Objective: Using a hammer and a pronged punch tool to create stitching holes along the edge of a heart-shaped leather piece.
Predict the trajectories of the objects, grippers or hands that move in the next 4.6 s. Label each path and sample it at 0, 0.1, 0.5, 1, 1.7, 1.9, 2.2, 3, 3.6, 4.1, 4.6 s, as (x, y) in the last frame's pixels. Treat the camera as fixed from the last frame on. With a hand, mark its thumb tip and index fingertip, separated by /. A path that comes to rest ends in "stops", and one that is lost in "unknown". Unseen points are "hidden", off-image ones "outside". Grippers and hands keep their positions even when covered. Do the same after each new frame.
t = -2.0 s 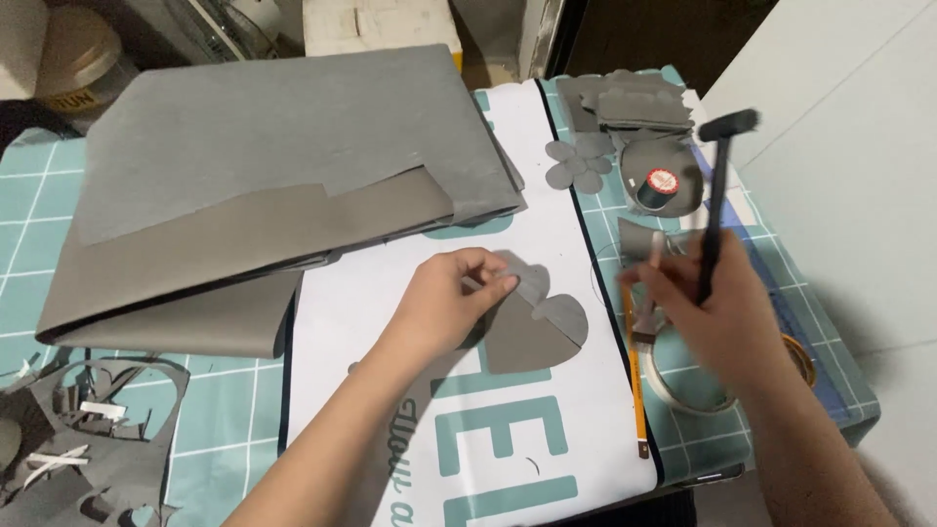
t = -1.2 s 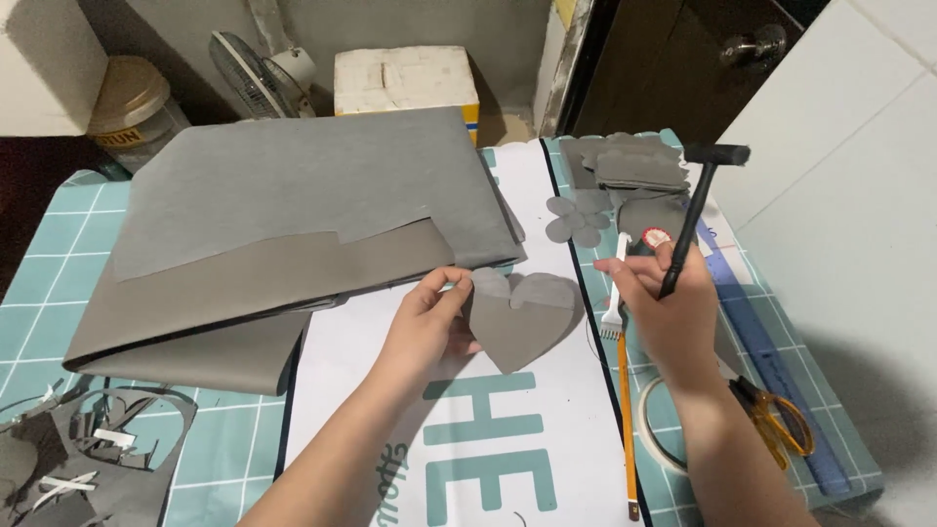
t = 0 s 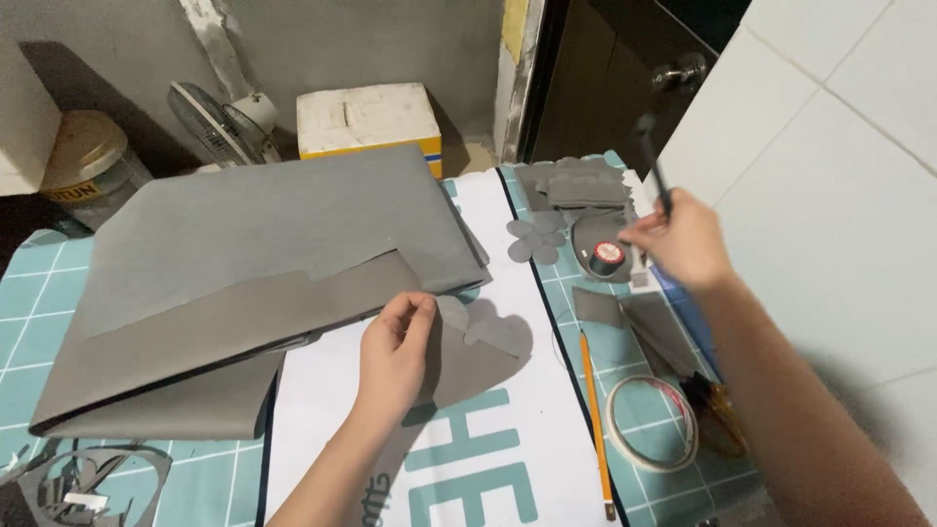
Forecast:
black hammer: (657, 176) (636, 183) (647, 255) (624, 266) stops
metal pronged punch: (638, 259) (634, 265) (630, 279) stops
heart-shaped gray leather piece: (471, 351) (470, 351) (476, 354) (487, 356) stops
needle with dark thread: (557, 339) (557, 339) (557, 339) (557, 339) (557, 339) (557, 339) (557, 339) (557, 339) (557, 339) (557, 339) (611, 337)
left hand: (426, 309)/(442, 319) (426, 310)/(443, 320) (430, 314)/(447, 325) (439, 314)/(449, 332) (446, 317)/(455, 332) (448, 314)/(459, 327) (447, 312)/(458, 328) (451, 314)/(462, 327) (449, 312)/(458, 332) (463, 320)/(468, 334) (461, 322)/(468, 331)
right hand: (623, 240)/(656, 218) (614, 240)/(644, 226) (652, 270)/(677, 283) (654, 293)/(655, 278) (744, 371)/(747, 374) (754, 377)/(757, 383) (741, 372)/(748, 377) (735, 379)/(741, 378) (742, 386)/(743, 393) (723, 355)/(717, 353) (632, 345)/(626, 343)

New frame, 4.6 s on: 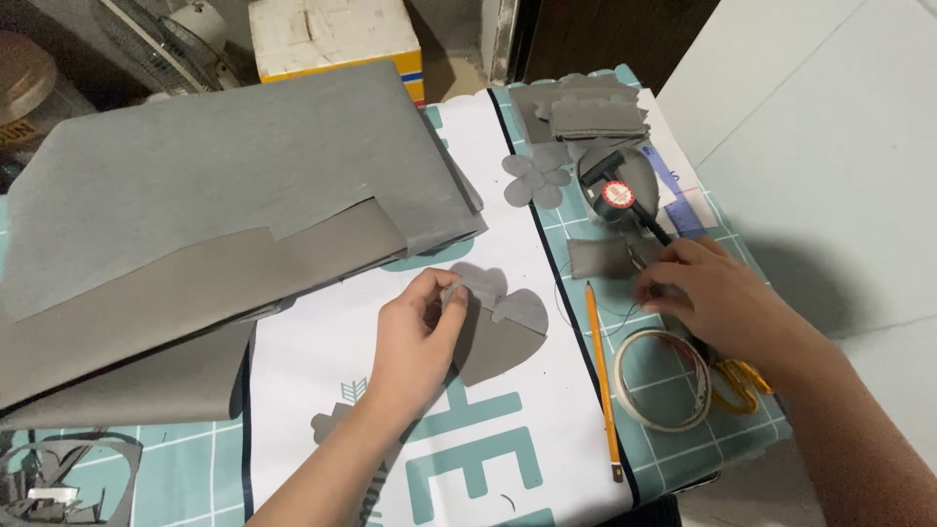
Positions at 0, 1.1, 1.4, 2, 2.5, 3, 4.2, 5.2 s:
heart-shaped gray leather piece: (495, 329) (485, 327) (482, 330) stops
needle with dark thread: (632, 306) (704, 308) (785, 365) (594, 431) (568, 408) (554, 418) (548, 428) (565, 437)
left hand: (459, 290)/(467, 300) (447, 299)/(453, 278) (453, 304)/(459, 277) (557, 392)/(560, 431) (542, 359)/(575, 358) (543, 359)/(573, 342) (557, 388)/(567, 386) (564, 392)/(574, 383)
right hand: (647, 303)/(640, 300) (717, 275)/(715, 280) (778, 272)/(776, 273) (637, 283)/(636, 289) (593, 335)/(575, 311) (553, 396)/(537, 395) (592, 402)/(589, 397) (580, 389)/(587, 393)

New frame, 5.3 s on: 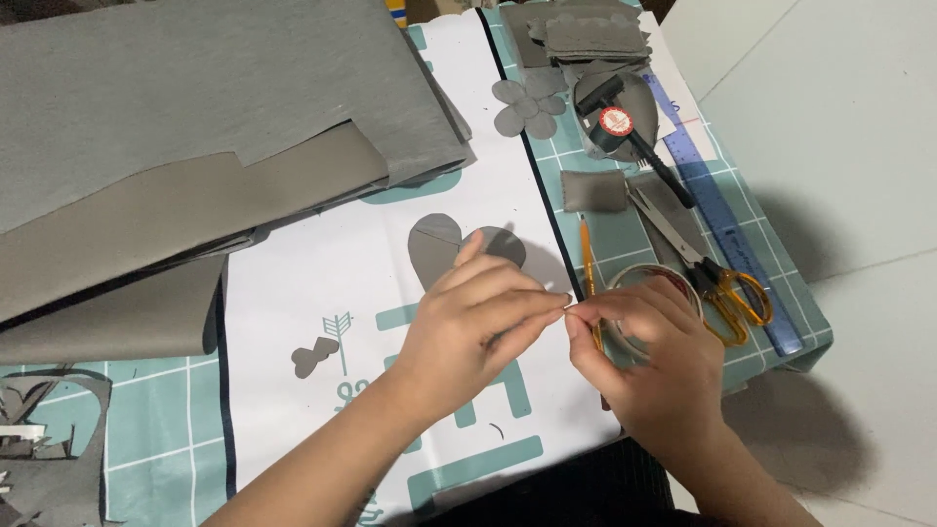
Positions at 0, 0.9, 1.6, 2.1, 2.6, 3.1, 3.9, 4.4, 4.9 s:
left hand: (555, 316)/(561, 305) (557, 312)/(559, 311) (559, 318)/(561, 314) (559, 324)/(561, 324) (556, 316)/(556, 316) (551, 306)/(551, 307) (548, 308)/(551, 296) (557, 322)/(560, 310) (553, 322)/(554, 310)
right hand: (574, 314)/(582, 319) (570, 318)/(570, 314) (578, 304)/(564, 302) (585, 301)/(580, 301) (583, 300)/(579, 297) (561, 318)/(563, 308) (558, 318)/(564, 305) (566, 306)/(561, 302) (574, 300)/(564, 293)

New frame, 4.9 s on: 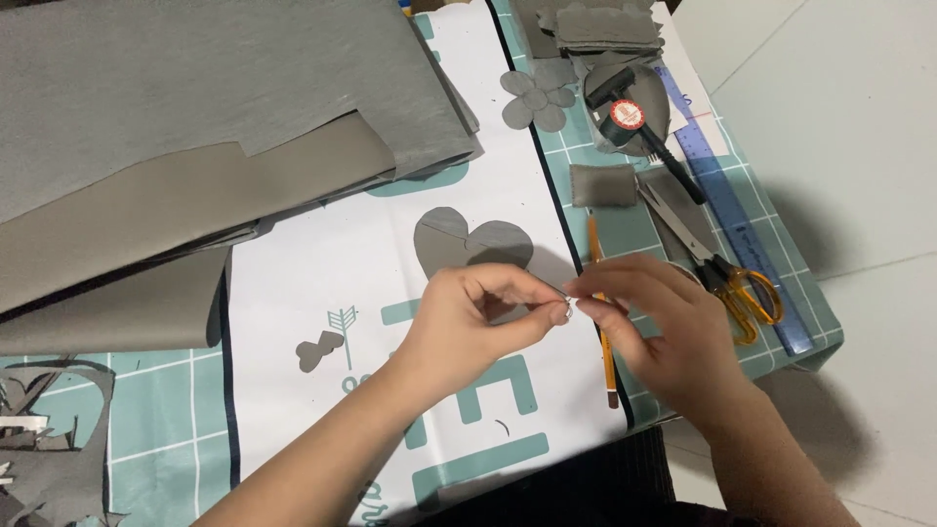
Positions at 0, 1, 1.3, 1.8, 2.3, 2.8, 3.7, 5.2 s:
needle with dark thread: (570, 302) (564, 295) (563, 294) (560, 294) (555, 292) (562, 297) (558, 290) (549, 281)
left hand: (562, 318)/(564, 306) (555, 311)/(559, 299) (557, 306)/(559, 297) (554, 311)/(555, 297) (554, 313)/(555, 314) (551, 303)/(553, 298) (551, 306)/(553, 295) (544, 291)/(543, 285)
right hand: (583, 297)/(574, 290) (572, 310)/(574, 300) (569, 312)/(576, 298) (564, 309)/(572, 301) (569, 298)/(568, 307) (579, 287)/(563, 305) (564, 300)/(566, 289) (556, 292)/(562, 289)

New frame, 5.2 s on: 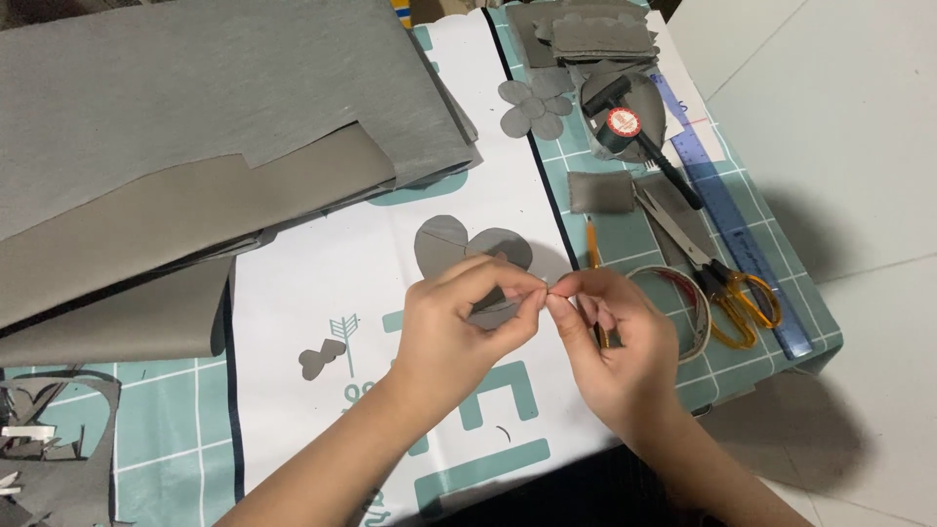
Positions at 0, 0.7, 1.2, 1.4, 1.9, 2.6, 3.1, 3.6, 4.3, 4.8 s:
right hand: (555, 299)/(561, 296) (567, 296)/(570, 297) (561, 309)/(568, 299) (563, 304)/(570, 296) (561, 295)/(566, 283) (559, 308)/(568, 295) (564, 300)/(572, 297) (570, 294)/(570, 294) (578, 294)/(578, 289) (561, 296)/(559, 291)

